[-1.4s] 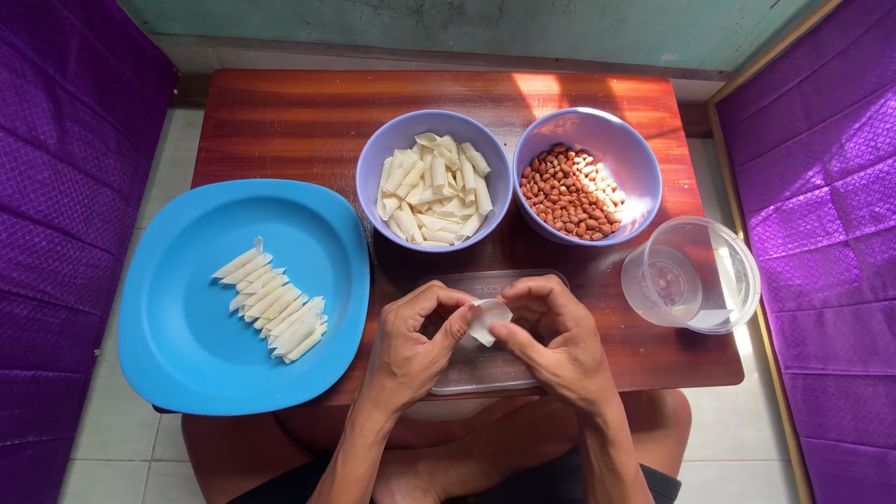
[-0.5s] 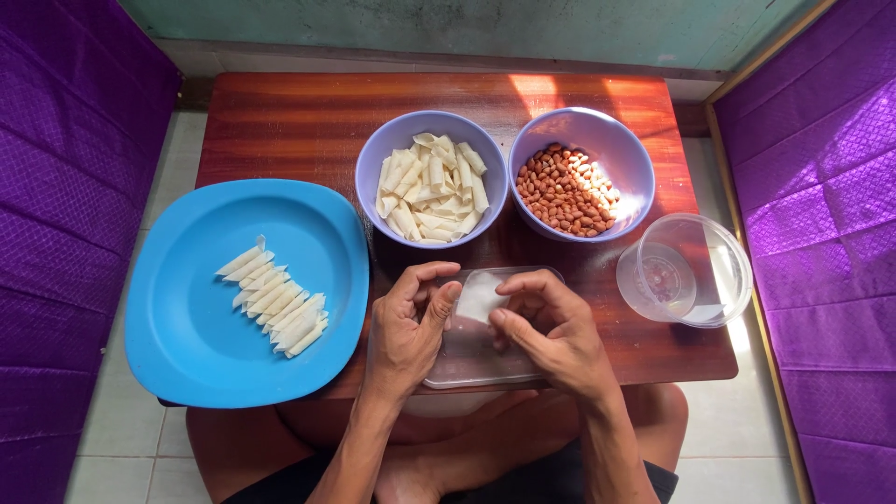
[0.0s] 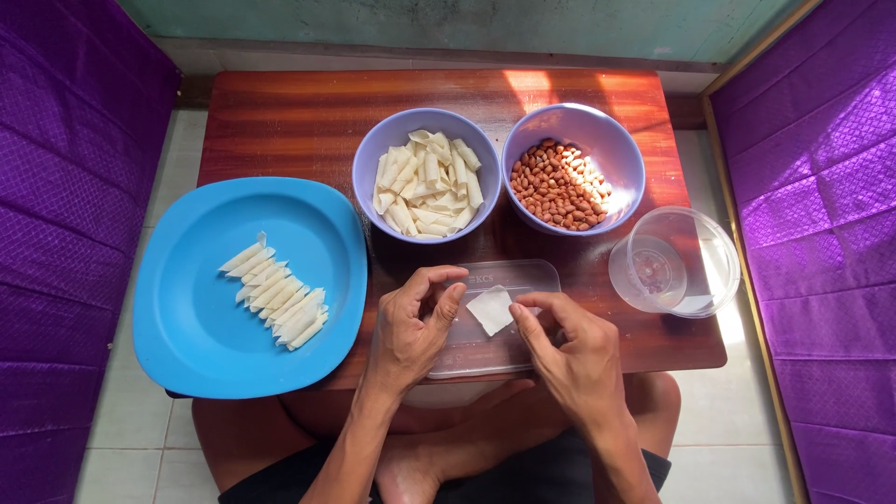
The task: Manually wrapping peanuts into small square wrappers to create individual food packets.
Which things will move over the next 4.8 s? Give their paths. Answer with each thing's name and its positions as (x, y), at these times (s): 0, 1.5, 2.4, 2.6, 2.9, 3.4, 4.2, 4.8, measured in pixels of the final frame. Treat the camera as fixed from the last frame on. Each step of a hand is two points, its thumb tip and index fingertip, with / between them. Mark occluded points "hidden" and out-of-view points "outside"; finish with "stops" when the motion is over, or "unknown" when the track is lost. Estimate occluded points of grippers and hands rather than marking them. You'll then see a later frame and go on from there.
left hand: (466, 294)/(467, 278) (519, 206)/(530, 205) (518, 204)/(532, 203) (518, 204)/(531, 201) (518, 204)/(530, 202) (514, 204)/(528, 201) stops
right hand: (517, 314)/(521, 304) (551, 173)/(547, 171) (552, 167)/(556, 177) (553, 165)/(559, 175) (547, 175)/(550, 177) (550, 176)/(560, 180) (550, 178)/(545, 180) (561, 174)/(566, 174)

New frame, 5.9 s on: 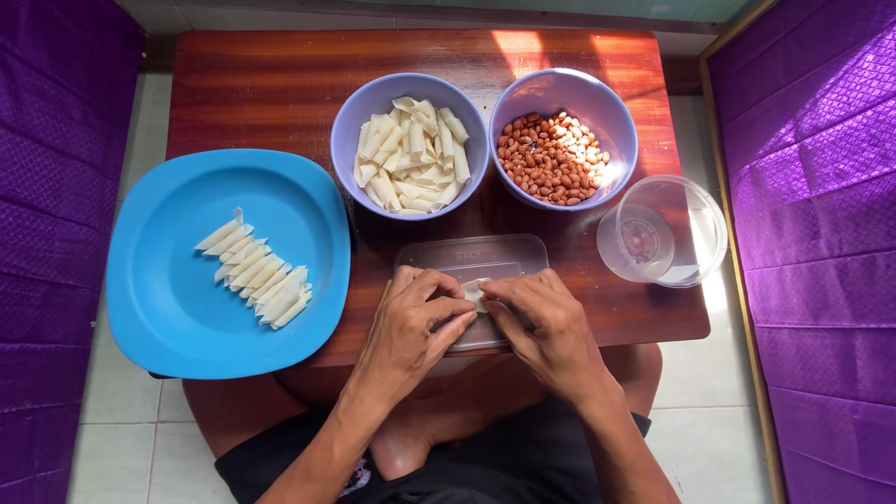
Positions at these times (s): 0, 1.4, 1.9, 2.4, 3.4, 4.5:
left hand: (474, 314)/(475, 314) (469, 320)/(472, 309) (468, 316)/(471, 305) (467, 318)/(470, 309) (467, 318)/(470, 295) (472, 315)/(467, 314)
right hand: (492, 303)/(477, 289) (484, 323)/(480, 307) (482, 323)/(479, 310) (484, 322)/(480, 306) (482, 323)/(475, 307) (477, 310)/(481, 309)

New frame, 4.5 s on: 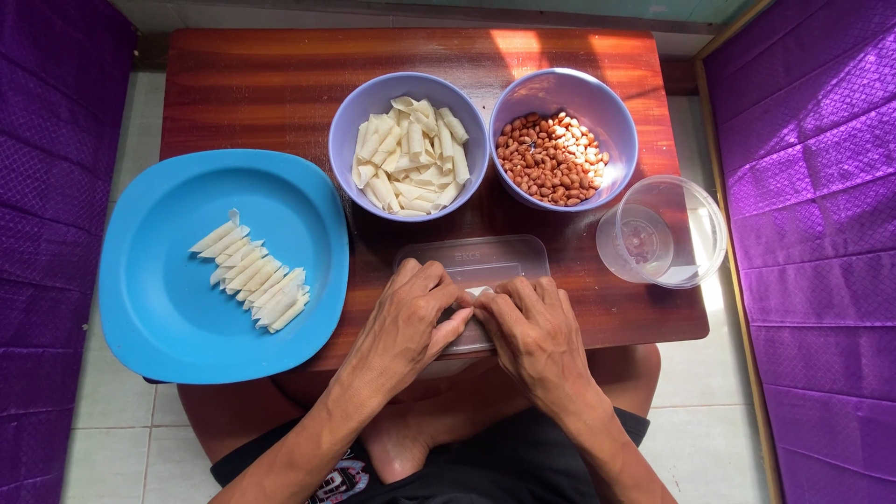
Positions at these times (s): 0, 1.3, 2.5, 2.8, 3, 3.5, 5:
small white square wrapper: (477, 294) (475, 283) (464, 271) (464, 270) (463, 270) (462, 270) (481, 250)
left hand: (471, 312)/(465, 310) (469, 300)/(466, 298) (466, 283)/(461, 284) (464, 281)/(461, 279) (463, 281)/(460, 277) (436, 263)/(455, 254) (491, 262)/(485, 266)
right hand: (476, 306)/(479, 306) (480, 294)/(478, 297) (479, 279)/(475, 277) (474, 272)/(478, 274) (471, 272)/(477, 275) (477, 269)/(479, 271) (494, 261)/(482, 252)

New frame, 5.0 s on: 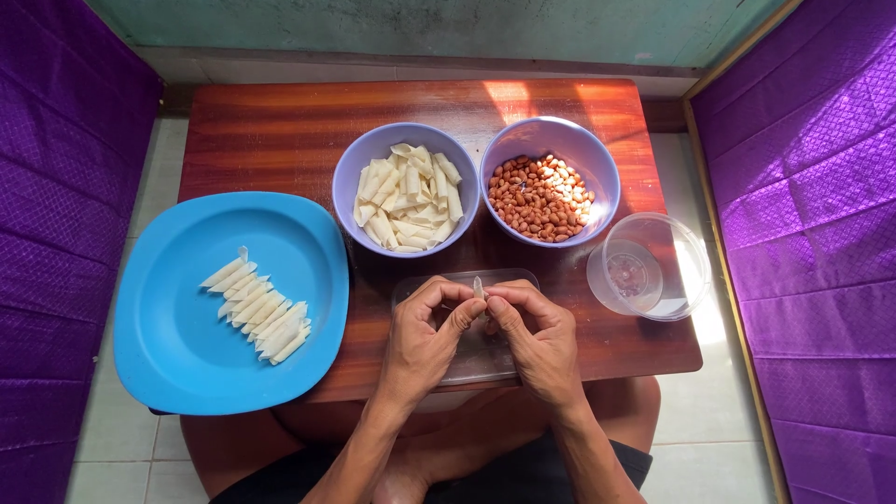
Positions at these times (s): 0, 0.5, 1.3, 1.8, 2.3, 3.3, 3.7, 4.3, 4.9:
small white square wrapper: (479, 290) (482, 295) (550, 284) (539, 285) (523, 299) (480, 338) (478, 341) (471, 325) (476, 322)
left hand: (488, 301)/(482, 305) (492, 311)/(484, 300) (553, 302)/(550, 300) (543, 307)/(544, 300) (530, 322)/(528, 314) (498, 363)/(481, 340) (488, 354)/(486, 347) (467, 335)/(468, 306) (465, 320)/(468, 315)
right hand: (490, 300)/(480, 292) (492, 298)/(482, 294) (587, 295)/(623, 260) (560, 330)/(574, 282) (541, 330)/(529, 304) (497, 353)/(486, 343) (498, 348)/(494, 306) (485, 338)/(496, 285) (484, 335)/(497, 285)

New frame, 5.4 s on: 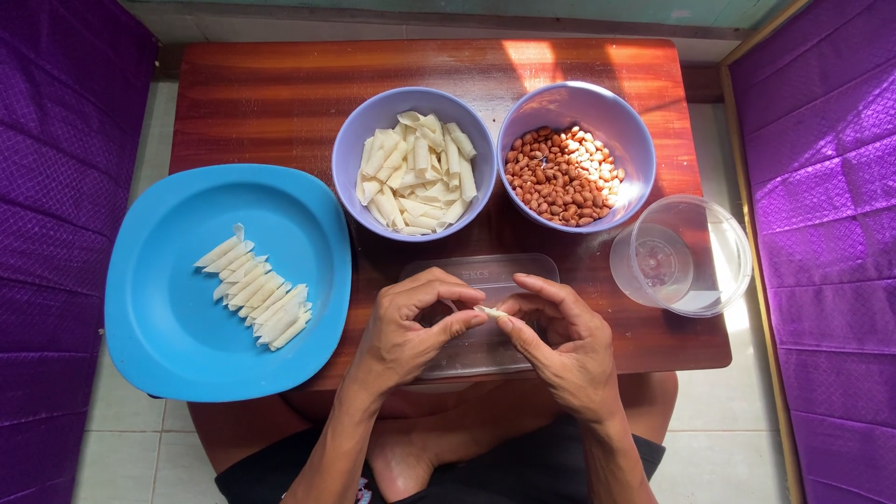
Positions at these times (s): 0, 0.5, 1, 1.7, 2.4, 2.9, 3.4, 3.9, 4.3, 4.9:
small white square wrapper: (491, 312) (493, 313) (518, 295) (436, 303) (192, 243) (207, 237) (217, 245) stops
left hand: (482, 323)/(482, 302) (481, 320)/(487, 308) (500, 318)/(501, 310) (422, 332)/(420, 307) (144, 255)/(145, 262) (173, 244)/(175, 259) (151, 238)/(169, 221) (173, 249)/(188, 226) (316, 218)/(335, 201) (389, 189)/(383, 153)
right hand: (506, 330)/(515, 280) (500, 331)/(508, 280) (517, 307)/(542, 254) (429, 338)/(447, 254) (167, 249)/(119, 214) (174, 238)/(119, 215) (171, 233)/(133, 220) (219, 243)/(173, 214) (390, 188)/(380, 165) (430, 186)/(424, 171)

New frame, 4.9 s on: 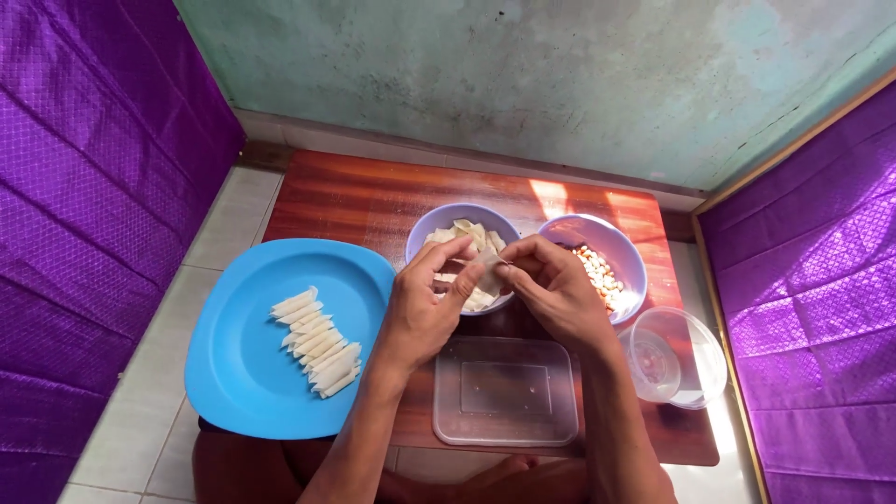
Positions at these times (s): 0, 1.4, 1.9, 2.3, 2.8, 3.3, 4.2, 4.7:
white square wrapper with small tear: (489, 272) (522, 258) (523, 258) (519, 291) (554, 353) (542, 364) (552, 369) (549, 375)
small white square wrapper: hidden hidden (472, 263) (498, 318) (529, 366) (525, 383) (535, 391) (535, 390)
left hand: (483, 267)/(475, 242) (468, 250)/(471, 240) (470, 277)/(470, 264) (490, 311)/(496, 300) (518, 356)/(527, 352) (513, 371)/(503, 376) (521, 387)/(517, 386) (522, 390)/(517, 389)
right hand: (502, 269)/(497, 258) (537, 253)/(532, 236) (540, 259)/(529, 249) (539, 305)/(522, 286) (553, 371)/(565, 333) (549, 377)/(555, 343) (564, 379)/(569, 362) (560, 377)/(562, 352)

